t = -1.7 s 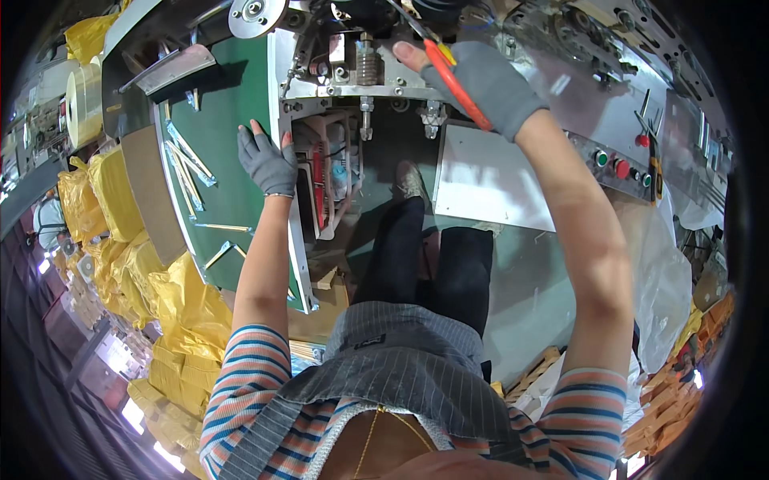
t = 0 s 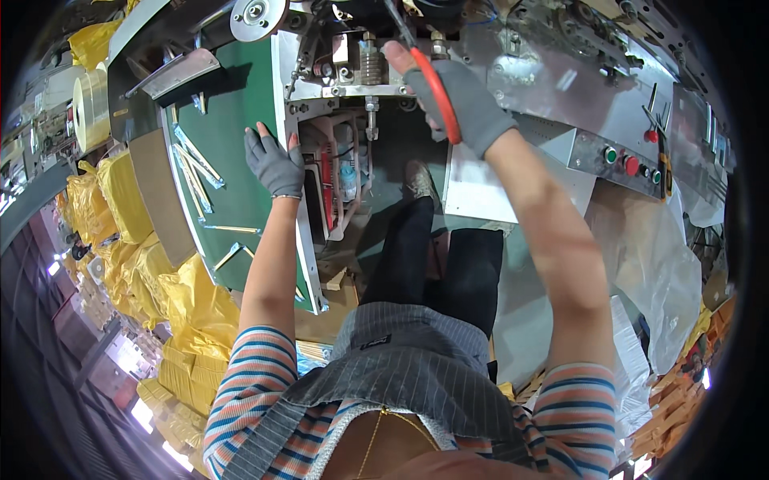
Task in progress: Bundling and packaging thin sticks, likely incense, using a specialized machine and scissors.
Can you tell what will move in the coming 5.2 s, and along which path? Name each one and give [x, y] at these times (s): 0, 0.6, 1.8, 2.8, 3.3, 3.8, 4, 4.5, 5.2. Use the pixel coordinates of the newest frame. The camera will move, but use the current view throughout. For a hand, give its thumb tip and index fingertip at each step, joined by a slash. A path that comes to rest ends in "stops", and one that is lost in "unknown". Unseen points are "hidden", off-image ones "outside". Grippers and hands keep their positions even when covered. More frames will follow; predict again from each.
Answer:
red and yellow scissors: [423, 67] [409, 72] [401, 75] [422, 65] [453, 57] [451, 62] [445, 65] [458, 52] [452, 48]
right hand: [390, 57]/[422, 100] [379, 54]/[403, 97] [374, 74]/[417, 91] [392, 55]/[409, 98] [422, 34]/[432, 86] [408, 45]/[442, 101] [415, 63]/[454, 103] [442, 61]/[482, 44] [438, 58]/[474, 48]

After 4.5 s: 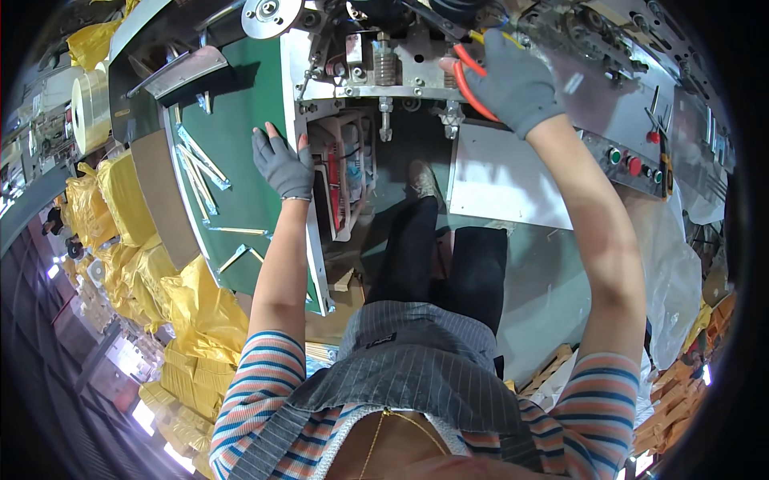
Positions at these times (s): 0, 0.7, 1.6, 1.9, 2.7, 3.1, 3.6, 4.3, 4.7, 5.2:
red and yellow scissors: [469, 55] [476, 53] [490, 54] [494, 61] [476, 47] [460, 70] [614, 139] [636, 282] hidden hidden
right hand: [454, 64]/[492, 47] [449, 60]/[483, 50] [440, 61]/[480, 56] [439, 70]/[481, 65] [421, 69]/[462, 97] [442, 108]/[478, 97] [622, 123]/[613, 126] [602, 189]/[580, 189] outside/[500, 27] outside

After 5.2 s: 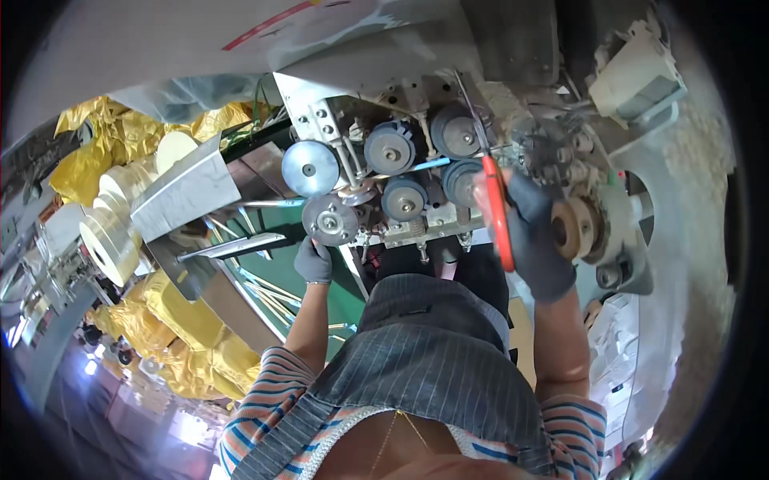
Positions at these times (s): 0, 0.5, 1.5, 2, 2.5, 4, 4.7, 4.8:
red and yellow scissors: [491, 180] [472, 235] [600, 105] [624, 163] stops
wrapped stick packet: [314, 344] [314, 344] [314, 344] [314, 344] [325, 370] [344, 439] [367, 400] [368, 399]
wrapped stick packet: [340, 339] [340, 339] [340, 339] [345, 338] [363, 364] [342, 440] [350, 405] [353, 405]
wrapped stick packet: hidden hidden [366, 348] [366, 348] [379, 355] hidden [362, 369] [362, 369]
left hand: [317, 238]/[317, 239] [317, 244]/[309, 243] [364, 359]/[365, 362] [360, 332]/[355, 334] [363, 355]/[364, 348] [341, 434]/[345, 428] [326, 413]/[330, 406] [330, 418]/[332, 411]
right hand: [486, 199]/[482, 187] [479, 241]/[448, 255] [598, 97]/[603, 97] [445, 304]/[443, 296] [331, 364]/[336, 353] [339, 433]/[342, 427] [507, 259]/[503, 259] [562, 198]/[560, 198]

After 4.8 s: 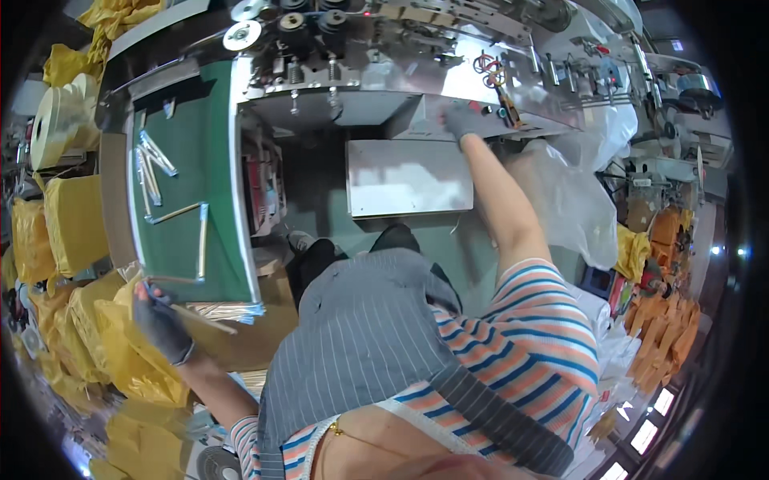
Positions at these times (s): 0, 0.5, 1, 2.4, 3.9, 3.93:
red and yellow scissors: [490, 70] [491, 65] [403, 192] [158, 357] [156, 386] [156, 386]
wrapped stick packet: [202, 319] [263, 319] [243, 347] [189, 354] [200, 353] [199, 353]
wrapped stick packet: [171, 278] [264, 254] [216, 290] [161, 316] [168, 340] [168, 341]
wrapped stick packet: [202, 242] [248, 207] [220, 255] [170, 277] [167, 297] [167, 298]
left hand: [136, 287]/[144, 280] [251, 310]/[258, 301] [198, 305]/[200, 291] [161, 337]/[158, 311] [172, 355]/[177, 344] [171, 354]/[176, 344]
right hand: [442, 116]/[441, 118] [478, 52]/[480, 51] [402, 184]/[386, 167] [181, 338]/[190, 315] [190, 370]/[194, 332] [186, 367]/[195, 334]

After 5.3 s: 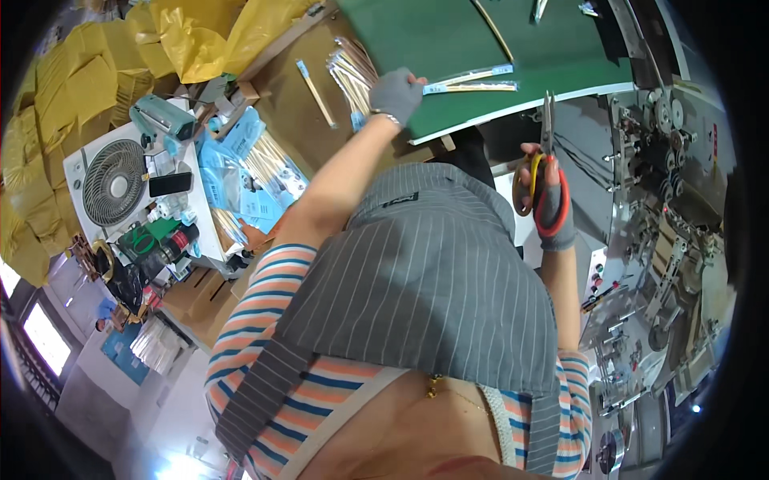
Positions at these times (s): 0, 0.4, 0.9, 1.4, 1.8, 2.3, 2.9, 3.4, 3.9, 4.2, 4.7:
red and yellow scissors: [547, 168] [550, 166] [490, 151] [453, 170] [439, 165] [433, 149] [468, 169] [473, 132] [465, 118] [451, 108] [449, 104]
wrapped stick packet: [472, 88] [481, 65] [346, 120] [360, 158] [353, 163] [348, 156] [310, 138] stops
wrapped stick packet: [472, 76] [472, 76] [438, 87] [420, 91] [392, 82] [386, 82] [413, 79] [391, 125] [367, 134] [368, 127] [365, 124]
wrapped stick packet: [494, 30] [494, 30] [494, 30] [494, 30] [424, 26] [423, 26] [451, 42] [441, 39] [419, 45] [418, 43] [414, 40]
left hand: [421, 84]/[409, 79] [438, 83]/[438, 73] [383, 109]/[369, 96] [384, 120]/[390, 125] [386, 126]/[399, 129] [377, 118]/[387, 127] [421, 80]/[404, 69] [409, 90]/[410, 91] [395, 88]/[403, 82] [395, 88]/[402, 77] [393, 85]/[401, 69]
right hand: [555, 157]/[523, 148] [557, 155]/[526, 147] [491, 140]/[472, 146] [445, 173]/[439, 164] [432, 179]/[422, 158] [416, 167]/[415, 149] [450, 178]/[459, 160] [460, 136]/[452, 133] [454, 121]/[446, 119] [441, 113]/[433, 109] [436, 111]/[435, 110]

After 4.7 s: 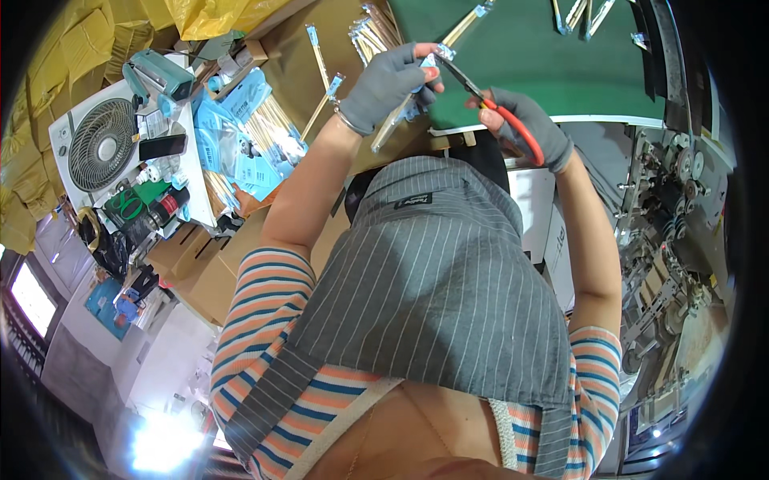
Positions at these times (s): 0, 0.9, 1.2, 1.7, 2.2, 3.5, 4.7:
red and yellow scissors: [491, 107] [527, 153] [530, 106] [510, 66] [510, 72] [519, 151] [500, 118]
wrapped stick packet: [398, 113] hidden hidden [369, 109] stops
wrapped stick packet: [464, 26] outside [427, 62] [416, 61] [410, 65] [371, 88] hidden
wrapped stick packet: hidden hidden outside outside [480, 9] [416, 115] [402, 119]
left hand: [434, 72]/[444, 55] [462, 1]/outside [472, 23]/[475, 18] [465, 35]/[470, 25] [454, 37]/[465, 27] [457, 78]/[459, 83] [450, 81]/[454, 85]
right hand: [478, 113]/[472, 107] [518, 159]/[512, 147] [522, 107]/[509, 94] [503, 74]/[486, 60] [497, 85]/[493, 80] [511, 158]/[498, 140] [488, 128]/[483, 123]

